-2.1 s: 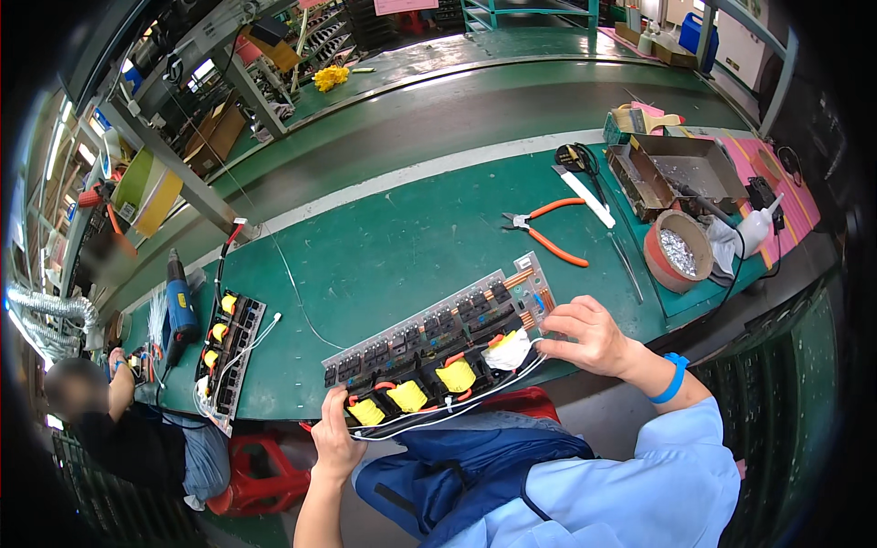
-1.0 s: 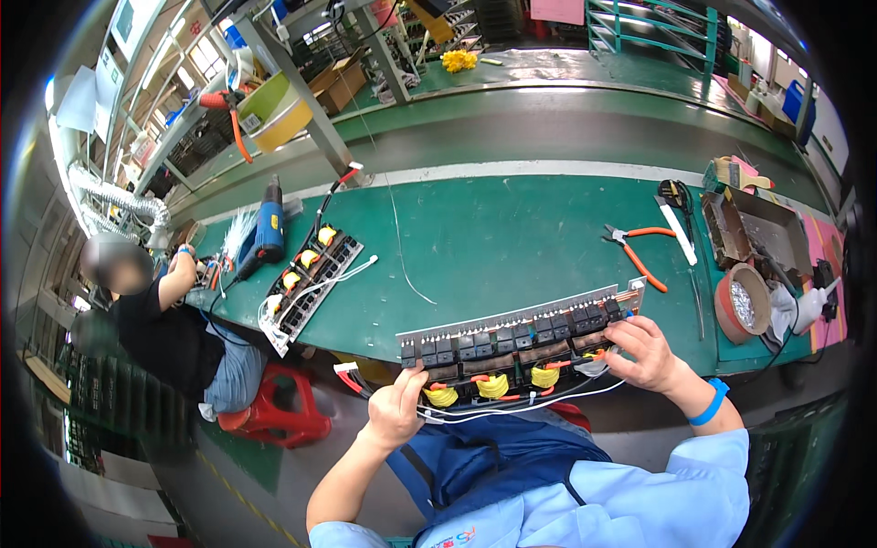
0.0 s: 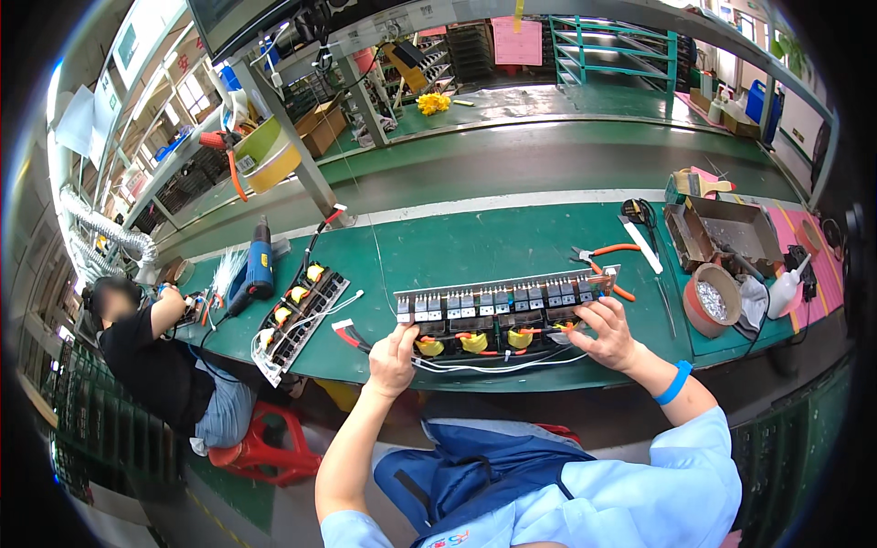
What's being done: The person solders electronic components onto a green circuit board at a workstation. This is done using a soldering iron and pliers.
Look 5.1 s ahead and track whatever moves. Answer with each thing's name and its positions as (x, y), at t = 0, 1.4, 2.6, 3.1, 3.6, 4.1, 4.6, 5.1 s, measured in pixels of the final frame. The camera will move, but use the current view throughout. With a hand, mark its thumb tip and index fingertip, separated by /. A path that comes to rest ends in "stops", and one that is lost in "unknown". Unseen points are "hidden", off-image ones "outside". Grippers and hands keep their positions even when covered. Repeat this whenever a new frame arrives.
green circuit board with components and wires: (500, 315) (507, 324) (504, 331) (494, 298) (493, 308) (499, 345) stops
left hand: (406, 343)/(414, 327) (427, 336)/(437, 311) (419, 339)/(426, 310) (402, 331)/(411, 297) (462, 335)/(477, 325) (468, 351)/(481, 354) (467, 360)/(480, 361) (465, 367)/(474, 368)
right hand: (577, 334)/(570, 335) (571, 304)/(550, 280) (566, 312)/(546, 286) (563, 322)/(548, 317) (562, 340)/(552, 337) (568, 380)/(557, 373) (734, 256)/(725, 255) (758, 250)/(748, 249)

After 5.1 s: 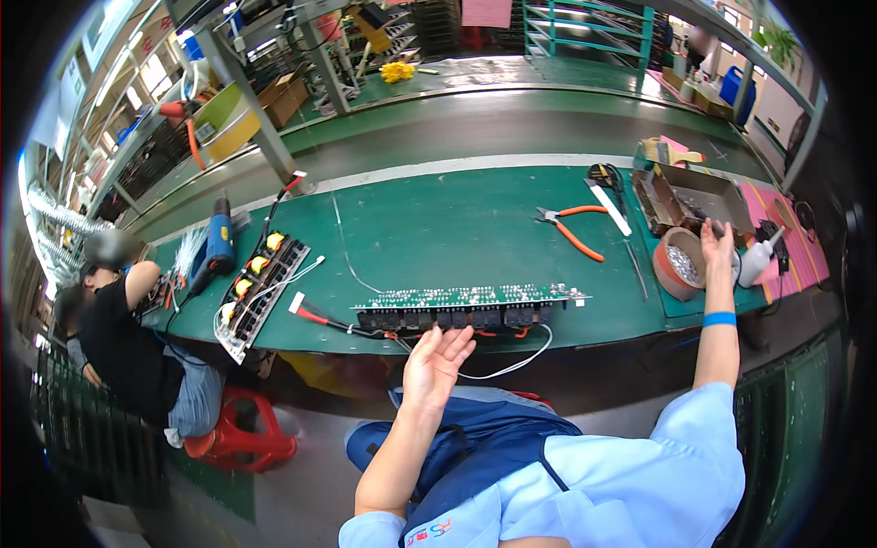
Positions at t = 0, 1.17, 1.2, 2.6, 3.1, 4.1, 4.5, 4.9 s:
green circuit board with components and wires: (466, 307) (463, 310) (464, 310) (462, 307) (462, 306) (466, 306) (481, 268) (482, 268)
soldering iron: (713, 226) (519, 214) (520, 215) (536, 209) (609, 267) (610, 274) (603, 257) (602, 253)
left hand: (432, 328)/(441, 329) (441, 333)/(452, 332) (441, 332)/(452, 332) (443, 331)/(453, 330) (443, 338)/(448, 327) (361, 301)/(377, 301) (410, 323)/(401, 283) (409, 323)/(401, 287)
right hand: (729, 220)/(718, 220) (506, 241)/(509, 246) (505, 241)/(508, 247) (556, 218)/(551, 217) (591, 301)/(605, 276) (591, 301)/(609, 280) (587, 287)/(600, 273) (589, 290)/(600, 273)

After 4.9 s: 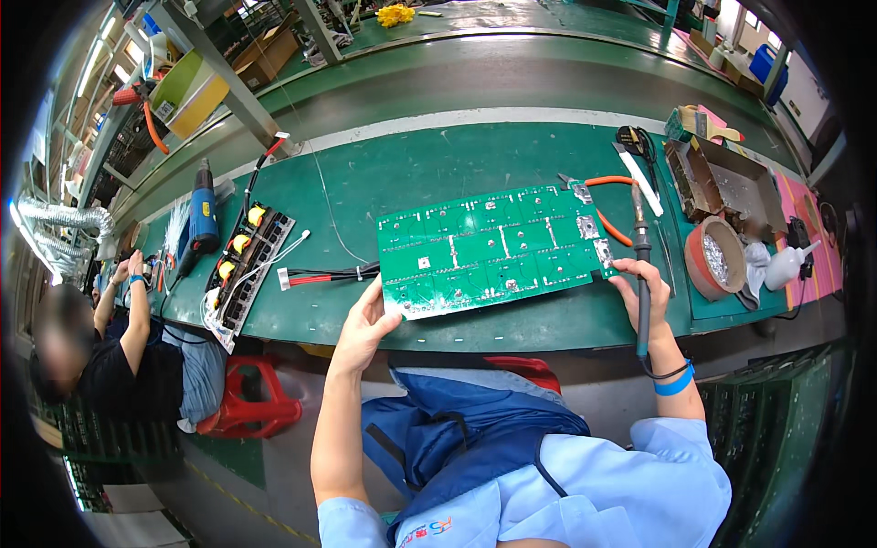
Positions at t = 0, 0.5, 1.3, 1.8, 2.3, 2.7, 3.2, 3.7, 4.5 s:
soldering iron: (643, 264) (712, 259) (749, 210) (745, 223) stops
left hand: (403, 317)/(395, 268) (412, 328)/(392, 268) (428, 313)/(395, 269) (420, 314)/(389, 272) (399, 304)/(386, 273) (391, 295)/(388, 274) (396, 301)/(387, 275) (386, 299)/(391, 273) (393, 301)/(397, 276)
right hand: (611, 279)/(627, 263) (709, 248)/(715, 232) (770, 221)/(762, 218) (770, 227)/(753, 223) (704, 215)/(696, 206) (606, 190)/(602, 185) (593, 202)/(584, 186) (597, 199)/(587, 187) (600, 200)/(587, 189)

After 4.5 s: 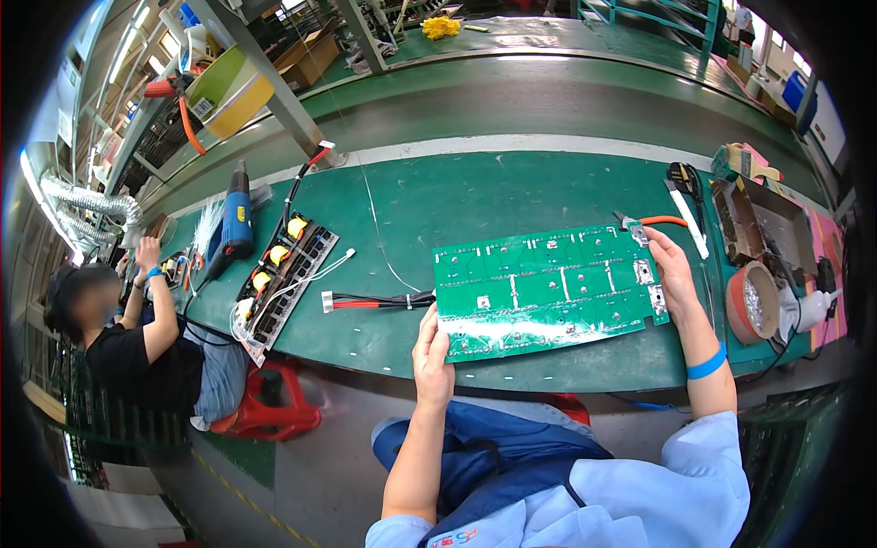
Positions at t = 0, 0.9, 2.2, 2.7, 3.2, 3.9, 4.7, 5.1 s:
right hand: (650, 239)/(637, 227) (647, 240)/(631, 235) (645, 243)/(626, 245) (643, 242)/(627, 247) stops

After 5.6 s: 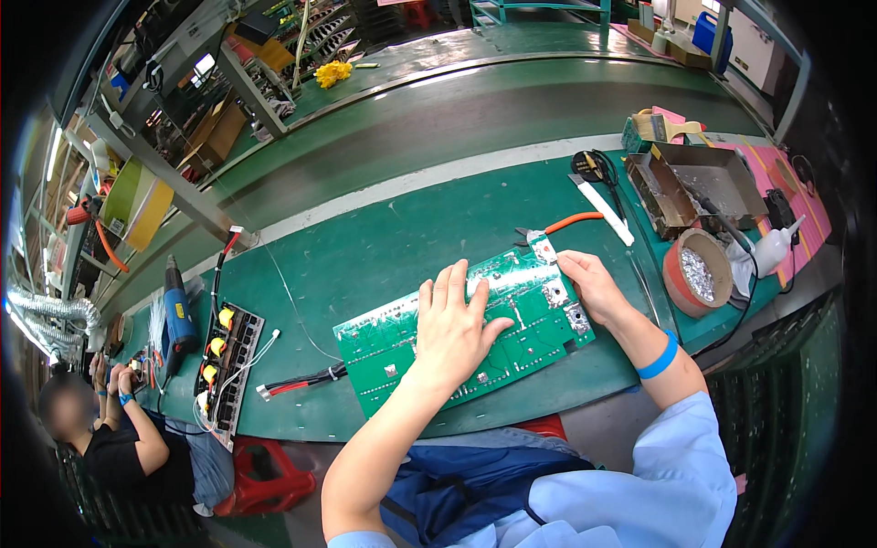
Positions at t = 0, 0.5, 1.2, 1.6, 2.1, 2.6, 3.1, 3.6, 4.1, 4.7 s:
green circuit board with components and wires: (463, 332) (460, 335) (465, 331) (466, 328) (467, 332) (466, 331) (466, 334) (460, 339) (459, 346) (456, 348)
left hand: (503, 323)/(484, 282) (541, 299)/(518, 253) (576, 329)/(575, 311) (604, 412)/(598, 403) (374, 391)/(363, 373) (461, 350)/(441, 304) (418, 350)/(408, 318) (343, 399)/(325, 382) (363, 404)/(340, 376) (365, 409)/(335, 376)
right hand: (558, 256)/(543, 266) (558, 255)/(542, 264) (567, 250)/(551, 256) (567, 250)/(552, 255) (560, 253)/(546, 262) (556, 256)/(543, 265) (551, 260)/(539, 269) (556, 268)/(538, 266) (562, 276)/(544, 270) (562, 276)/(545, 267)

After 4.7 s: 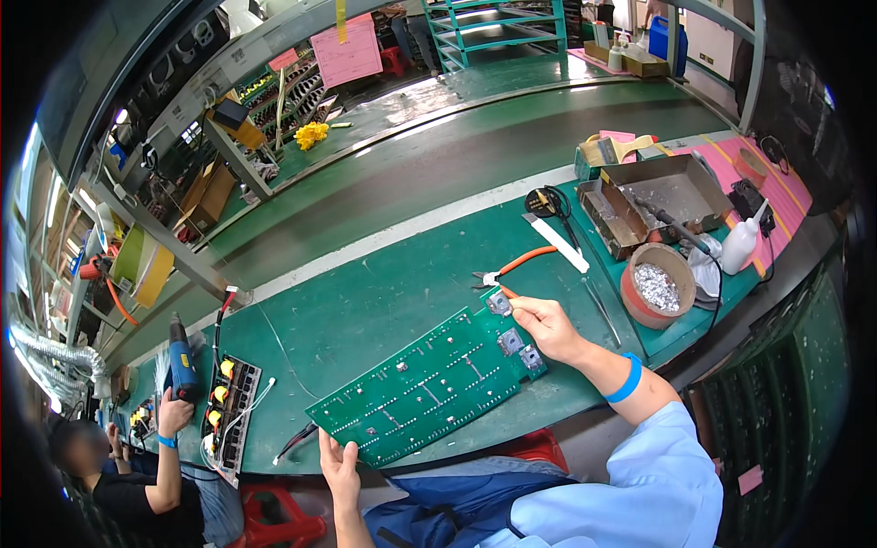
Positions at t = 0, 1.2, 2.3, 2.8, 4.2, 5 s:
green circuit board with components and wires: (425, 385) (402, 384) (403, 381) (403, 376) (406, 374) (403, 381)
left hand: (353, 445)/(325, 417) (317, 415)/(301, 392) (314, 412)/(299, 392) (312, 405)/(301, 387) (310, 400)/(310, 387) (316, 407)/(308, 385)
right hand: (512, 311)/(497, 305) (488, 330)/(474, 335) (484, 331)/(470, 334) (482, 323)/(469, 329) (484, 319)/(471, 326) (485, 328)/(470, 330)

